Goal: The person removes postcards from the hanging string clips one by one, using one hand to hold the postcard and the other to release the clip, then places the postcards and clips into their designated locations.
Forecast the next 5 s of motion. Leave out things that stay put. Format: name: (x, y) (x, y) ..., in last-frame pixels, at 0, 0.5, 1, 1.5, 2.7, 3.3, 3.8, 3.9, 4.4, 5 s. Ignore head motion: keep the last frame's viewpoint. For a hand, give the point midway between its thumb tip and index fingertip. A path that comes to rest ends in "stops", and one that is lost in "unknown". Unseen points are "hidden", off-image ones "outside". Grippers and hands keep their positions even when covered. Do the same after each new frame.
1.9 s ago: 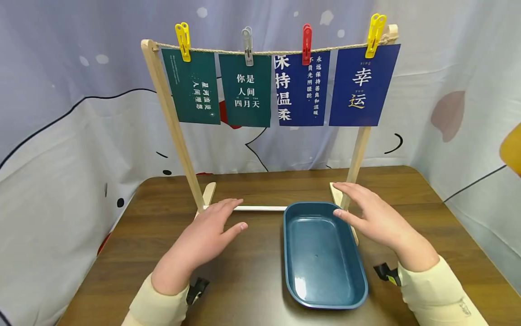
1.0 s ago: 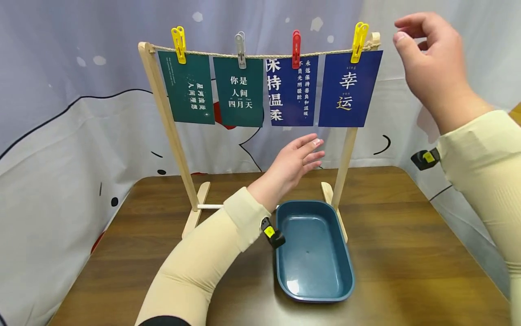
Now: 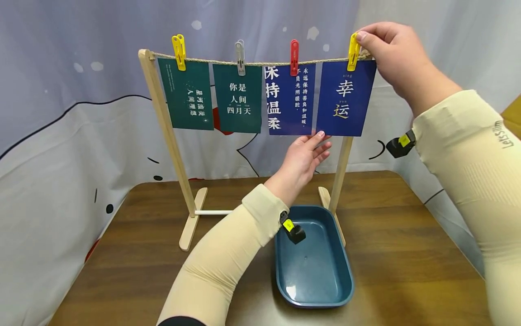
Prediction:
blue postcard with two large characters 幸运: (344, 99) (345, 109) (318, 164) (265, 200) (247, 252) (248, 251) (247, 252) (246, 252) (245, 257) (245, 257)
yellow clothespin: (353, 52) (366, 34) (382, 63) (322, 174) (304, 232) (303, 232) (300, 228) (300, 228) (305, 230) (305, 230)
left hand: (319, 134) (318, 142) (290, 185) (247, 227) (224, 265) (243, 262) (242, 264) (241, 264) (241, 261) (261, 187)
right hand: (352, 39) (370, 20) (379, 59) (317, 176) (299, 237) (304, 230) (301, 226) (301, 227) (298, 217) (309, 139)

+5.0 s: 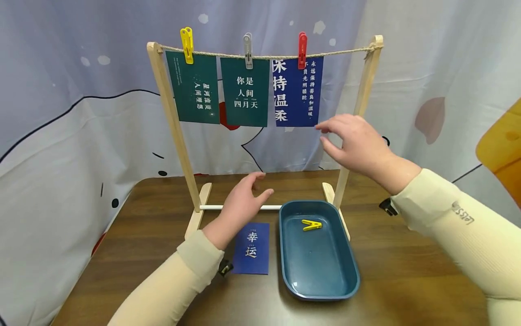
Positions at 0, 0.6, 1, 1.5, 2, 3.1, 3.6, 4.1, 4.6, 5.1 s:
blue postcard with white text 保持温柔: (296, 91) (296, 91) (296, 94) (296, 94) (297, 95) (266, 160) (248, 211) (247, 240) (247, 246) (248, 246)
red clothespin: (302, 51) (302, 51) (302, 51) (302, 53) (305, 48) (315, 94) (304, 186) (303, 220) (308, 224) (308, 235)
left hand: (267, 183) (282, 133) (283, 126) (283, 127) (281, 128) (252, 184) (234, 231) (231, 255) (228, 267) (238, 259)
right hand: (316, 135) (309, 47) (298, 33) (297, 38) (301, 36) (313, 87) (296, 183) (295, 219) (298, 226) (302, 235)

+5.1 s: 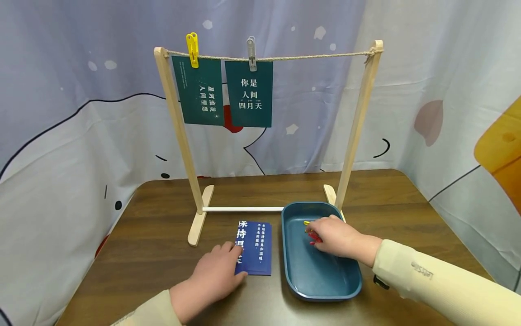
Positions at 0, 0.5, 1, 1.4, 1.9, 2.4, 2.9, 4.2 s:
left hand: (243, 260) (247, 261) (247, 264) (246, 264) (247, 259) (246, 206) (244, 158) (242, 124)
right hand: (307, 237) (309, 241) (309, 240) (308, 240) (308, 234) (294, 195) (275, 118) (248, 46)

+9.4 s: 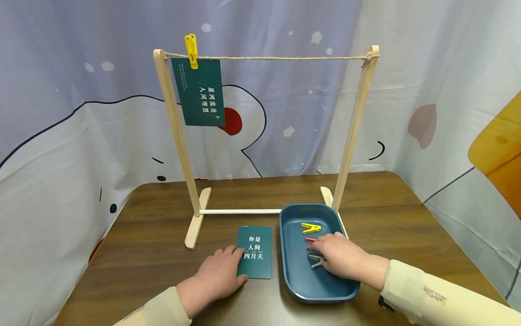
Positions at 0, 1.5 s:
left hand: (244, 261) (205, 141)
right hand: (313, 253) (226, 80)

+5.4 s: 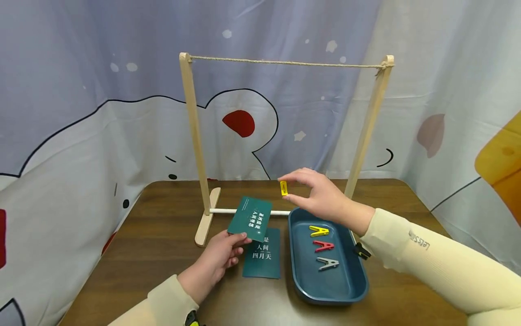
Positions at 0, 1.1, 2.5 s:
green postcard with sideways white text: (250, 218) (259, 251) (262, 251)
yellow clothespin: (284, 188) (315, 238) (330, 285)
left hand: (243, 232) (248, 272) (251, 269)
right hand: (278, 189) (309, 240) (322, 283)

